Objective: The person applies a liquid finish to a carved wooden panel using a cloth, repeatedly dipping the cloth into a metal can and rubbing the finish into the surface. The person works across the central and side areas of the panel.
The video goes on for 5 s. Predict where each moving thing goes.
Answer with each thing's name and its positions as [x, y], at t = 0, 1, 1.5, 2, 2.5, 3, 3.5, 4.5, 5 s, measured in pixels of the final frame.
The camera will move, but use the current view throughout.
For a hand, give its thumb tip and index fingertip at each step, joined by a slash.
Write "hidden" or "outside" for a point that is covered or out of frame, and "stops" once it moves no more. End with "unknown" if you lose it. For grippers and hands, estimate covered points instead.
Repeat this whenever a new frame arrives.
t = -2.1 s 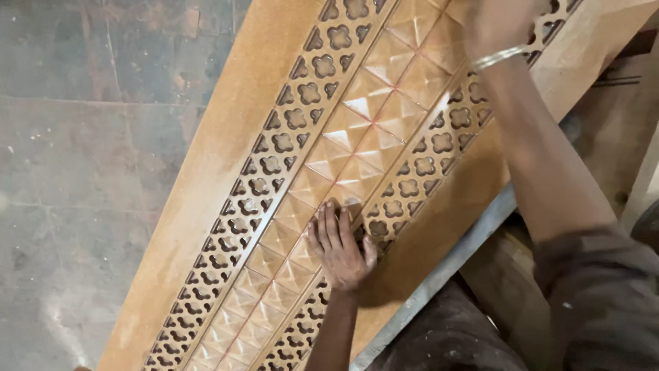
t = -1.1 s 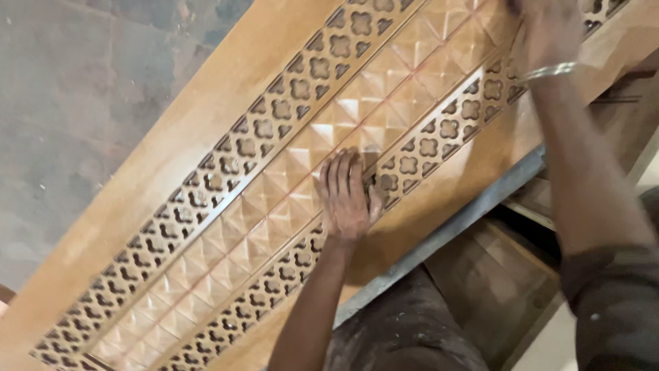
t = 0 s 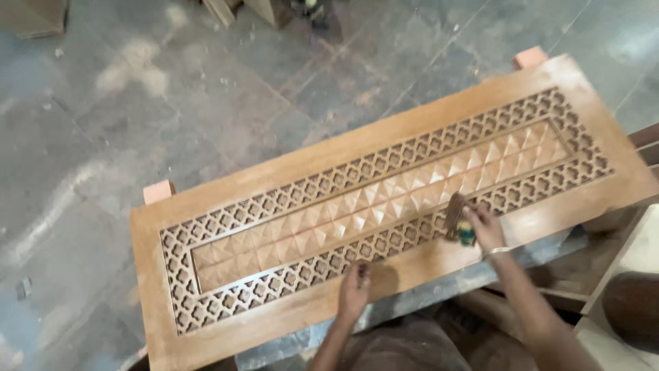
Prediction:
brown patterned cloth pad: [459, 220] [397, 293] [542, 344] outside outside outside [549, 322] [296, 238] [290, 218]
left hand: [368, 274]/[367, 263] [352, 297]/[368, 295] [443, 325]/[449, 322] [610, 349]/[614, 357] [589, 330]/[593, 337] [467, 309]/[467, 309] [397, 303]/[394, 298] [269, 254]/[262, 240] [271, 253]/[265, 240]
right hand: [462, 212]/[462, 205] [413, 286]/[402, 277] [574, 359]/[561, 325] outside outside outside [563, 321]/[553, 299] [300, 242]/[287, 230] [298, 226]/[287, 217]

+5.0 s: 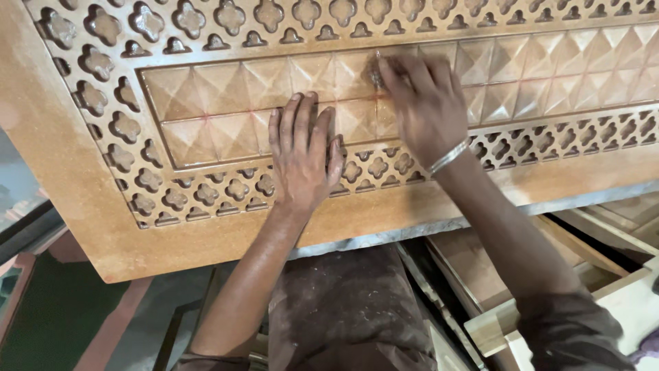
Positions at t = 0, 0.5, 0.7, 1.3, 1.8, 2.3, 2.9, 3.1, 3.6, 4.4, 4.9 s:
brown patterned cloth pad: [386, 73] [378, 71] [383, 128] [371, 93] [407, 63] [414, 65] [431, 107] [432, 116] [421, 115] [427, 83] [454, 105]
left hand: [335, 138]/[327, 108] [337, 137]/[325, 109] [337, 138]/[325, 110] [336, 137]/[325, 106] [336, 135]/[324, 106] [339, 134]/[326, 105] [339, 144]/[330, 120] [338, 142]/[328, 122] [390, 126]/[368, 96] [404, 138]/[374, 100] [404, 124]/[375, 87]
right hand: [398, 96]/[382, 70] [391, 90]/[378, 71] [390, 142]/[378, 118] [372, 109]/[367, 81] [415, 84]/[400, 65] [422, 87]/[410, 63] [435, 122]/[421, 111] [432, 128]/[421, 121] [431, 126]/[412, 110] [442, 108]/[430, 78] [448, 122]/[440, 100]

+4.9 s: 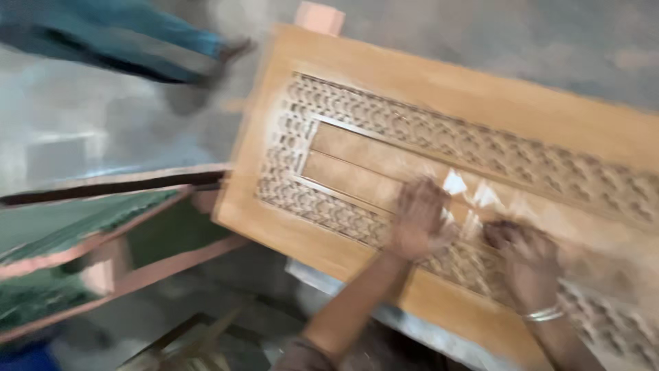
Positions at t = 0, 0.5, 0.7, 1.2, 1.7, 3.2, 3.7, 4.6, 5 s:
brown patterned cloth pad: [504, 233] [503, 249] [516, 206] [539, 201] [535, 202] [574, 219] [573, 214] [555, 251] [442, 211]
left hand: [456, 225]/[443, 190] [457, 225]/[447, 192] [456, 224]/[445, 193] [457, 223]/[448, 192] [459, 227]/[448, 194] [460, 225]/[447, 188] [460, 230]/[448, 193] [435, 248]/[446, 227] [333, 182]/[328, 160]
right hand: [496, 245]/[492, 223] [504, 254]/[497, 235] [521, 226]/[514, 211] [535, 211]/[531, 201] [534, 220]/[531, 207] [578, 232]/[564, 222] [573, 234]/[562, 218] [546, 278]/[559, 248] [440, 233]/[436, 206]

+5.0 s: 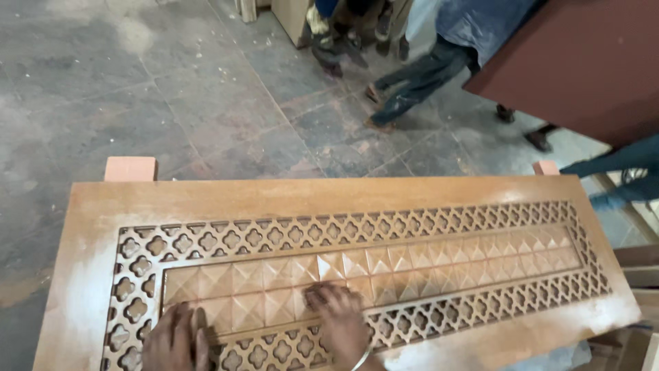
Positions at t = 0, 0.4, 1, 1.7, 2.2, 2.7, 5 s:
brown patterned cloth pad: [319, 295] [264, 270] [267, 267] [272, 318] [267, 298] [273, 294] hidden
left hand: [202, 328]/[188, 306] [178, 318]/[151, 292] [179, 312]/[158, 292] [221, 302]/[210, 282] [233, 299]/[214, 279] [235, 297]/[214, 277] [181, 308]/[160, 291]
right hand: [327, 315]/[313, 293] [270, 291]/[261, 273] [271, 283]/[266, 272] [290, 320]/[270, 307] [272, 299]/[260, 289] [278, 301]/[269, 298] unknown

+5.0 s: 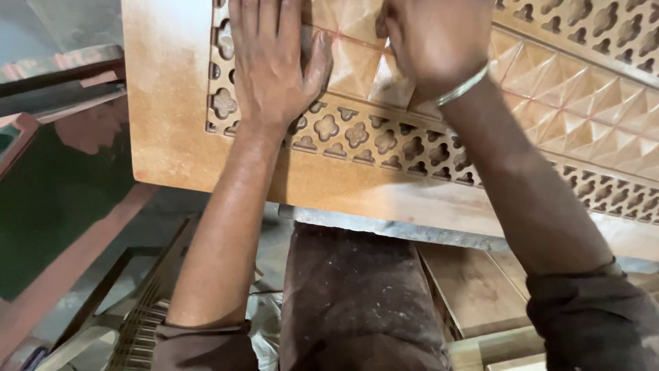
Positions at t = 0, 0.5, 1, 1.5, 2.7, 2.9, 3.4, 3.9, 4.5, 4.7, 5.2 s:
brown patterned cloth pad: hidden [398, 17] [394, 45] [379, 33] [340, 65] [330, 31] [324, 77] [311, 65] outside [401, 13] outside
left hand: [321, 37]/outside [328, 32]/outside [328, 31]/outside [306, 39]/outside [286, 31]/outside [265, 32]/outside [266, 36]/outside [265, 38]/outside [266, 36]/outside [273, 20]/outside [300, 25]/outside

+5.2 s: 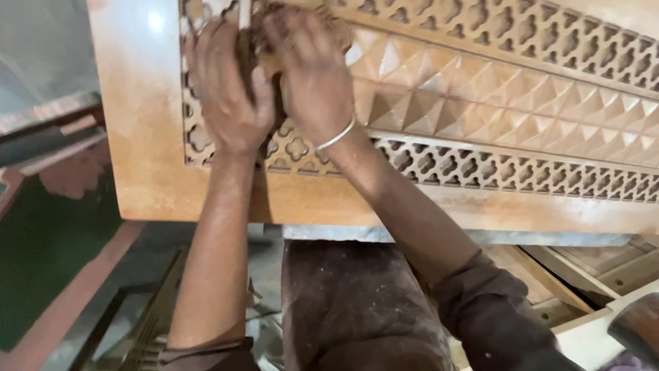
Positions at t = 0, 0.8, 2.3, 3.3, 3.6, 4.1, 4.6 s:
brown patterned cloth pad: [304, 31] [337, 76] [353, 93] [380, 59] [572, 87] [473, 60] outside
left hand: [257, 64]/[236, 26] [274, 39]/[243, 15] [265, 55]/[239, 5] [398, 132]/[366, 94] [398, 127]/[375, 90] [426, 146]/[423, 105] [493, 156]/[500, 116]
right hand: [316, 73]/[295, 36] [343, 121]/[322, 94] [355, 138]/[323, 107] [369, 102]/[357, 70] [568, 102]/[562, 83] [456, 100]/[453, 64] outside

